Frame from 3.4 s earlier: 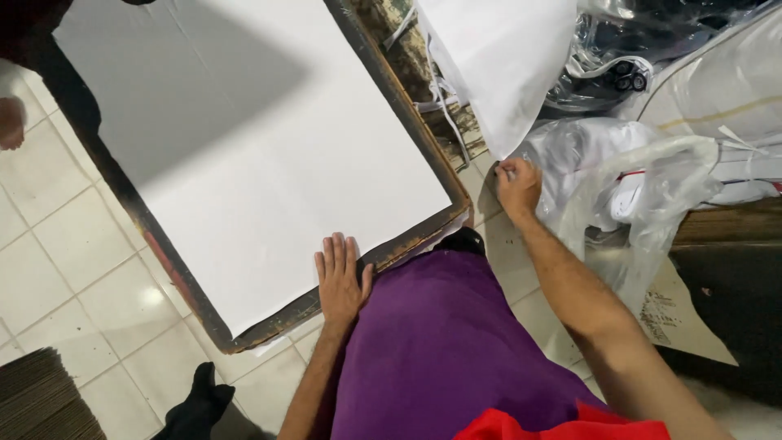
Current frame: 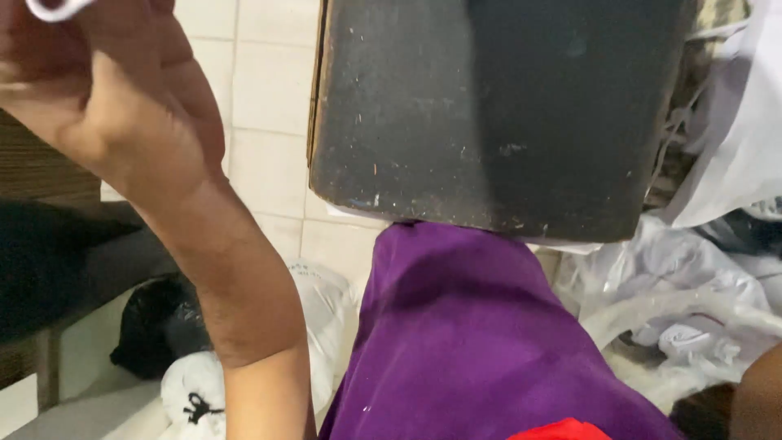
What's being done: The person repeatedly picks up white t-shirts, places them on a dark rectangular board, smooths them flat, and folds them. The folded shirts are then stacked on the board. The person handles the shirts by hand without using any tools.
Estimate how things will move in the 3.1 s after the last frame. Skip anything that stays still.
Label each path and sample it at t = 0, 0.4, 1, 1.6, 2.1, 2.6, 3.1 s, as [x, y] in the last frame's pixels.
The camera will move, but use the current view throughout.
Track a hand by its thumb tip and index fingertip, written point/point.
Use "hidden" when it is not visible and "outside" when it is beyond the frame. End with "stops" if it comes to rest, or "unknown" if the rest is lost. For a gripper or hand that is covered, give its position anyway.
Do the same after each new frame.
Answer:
white t-shirt panel: hidden [510, 77] [502, 93] [503, 93] [500, 91] [497, 95] [503, 97]

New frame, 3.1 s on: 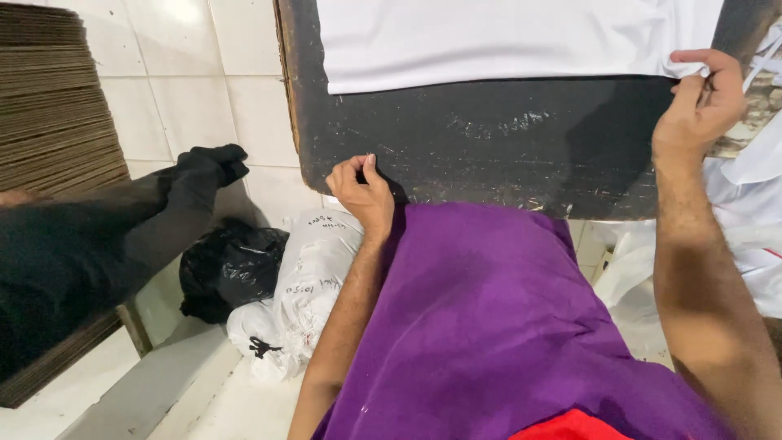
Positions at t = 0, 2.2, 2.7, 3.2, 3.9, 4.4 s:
white t-shirt panel: [513, 34] hidden outside outside outside outside

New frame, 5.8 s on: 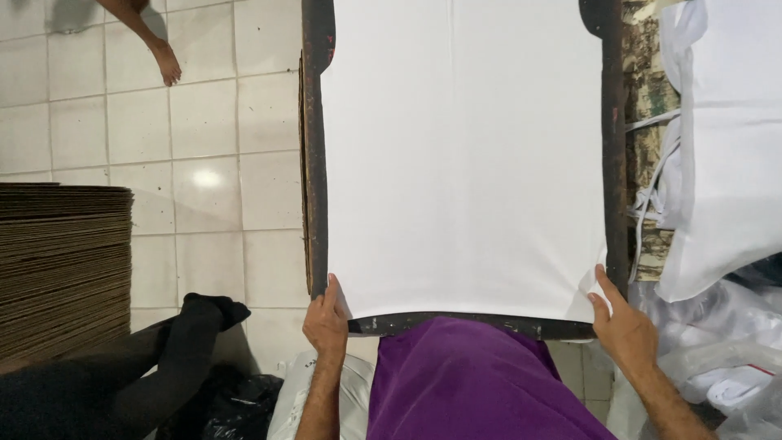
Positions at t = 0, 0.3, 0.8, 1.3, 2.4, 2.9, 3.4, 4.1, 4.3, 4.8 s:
white t-shirt panel: [462, 134] [460, 120] [464, 117] [463, 99] [461, 156] [459, 178] [461, 142] [467, 147] [478, 162] [478, 162]
left hand: [326, 293]/[331, 276] [369, 248]/[357, 232] [482, 238]/[470, 197] [478, 235]/[464, 195] [411, 276]/[375, 250] [519, 278]/[509, 239] [598, 290]/[616, 263] [601, 319]/[622, 299] [608, 367]/[633, 351] [670, 370]/[687, 359]
right hand: [594, 296]/[599, 269] [611, 203]/[610, 214] outside outside [543, 307]/[588, 279] [600, 282]/[618, 285] [608, 298]/[619, 289] [610, 314]/[614, 311] [649, 329]/[658, 325] [698, 307]/[700, 311]

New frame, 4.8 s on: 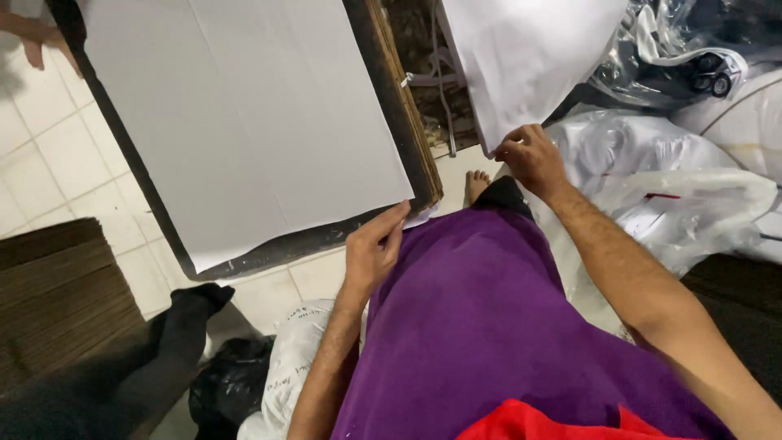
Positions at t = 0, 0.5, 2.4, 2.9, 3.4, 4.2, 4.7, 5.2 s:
white t-shirt panel: [532, 49] [527, 30] hidden hidden [50, 92] [213, 35] outside outside
left hand: [402, 222]/[412, 206] [471, 212]/[488, 198] unknown

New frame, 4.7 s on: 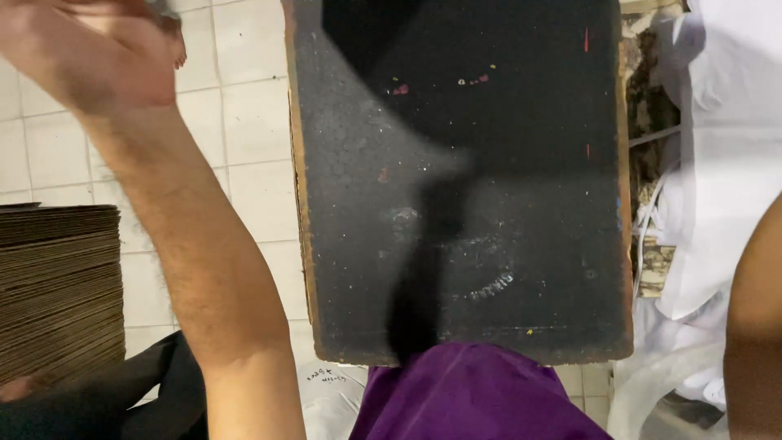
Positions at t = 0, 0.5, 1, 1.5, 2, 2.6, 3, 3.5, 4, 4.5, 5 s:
white t-shirt panel: [446, 80] [446, 16] [452, 76] [452, 146] [453, 156] [453, 171] [457, 177] [457, 180] [453, 177] [457, 161] [448, 169]
left hand: outside/[77, 20] [277, 60]/[261, 53] [315, 211]/[318, 199] [324, 314]/[324, 299] [333, 338]/[331, 320] [335, 357]/[330, 335] [331, 366]/[330, 342] [352, 347]/[338, 339] [496, 323]/[492, 281] [490, 305]/[488, 268] [489, 311]/[485, 269]

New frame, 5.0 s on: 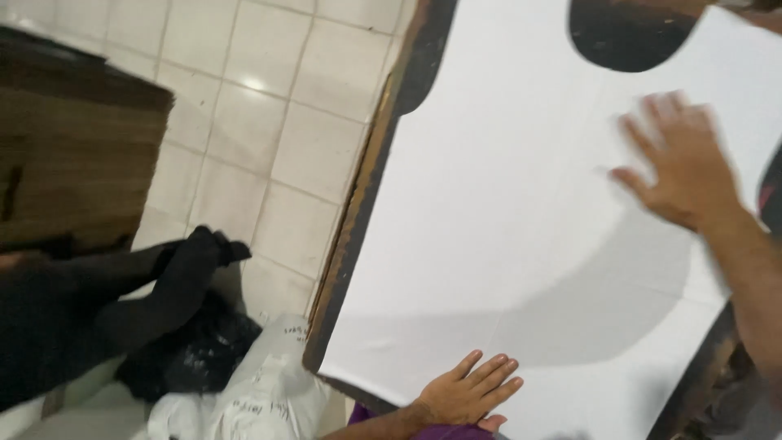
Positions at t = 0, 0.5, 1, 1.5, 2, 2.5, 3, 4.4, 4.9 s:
white t-shirt panel: outside outside outside outside outside [743, 362] [776, 340] outside outside
left hand: [505, 424]/[521, 379] [495, 439]/[512, 398] [367, 431]/[347, 381] [369, 417]/[339, 386] outside outside outside outside outside
right hand: [617, 174]/[624, 121] [600, 260]/[648, 221] outside outside outside outside outside unknown

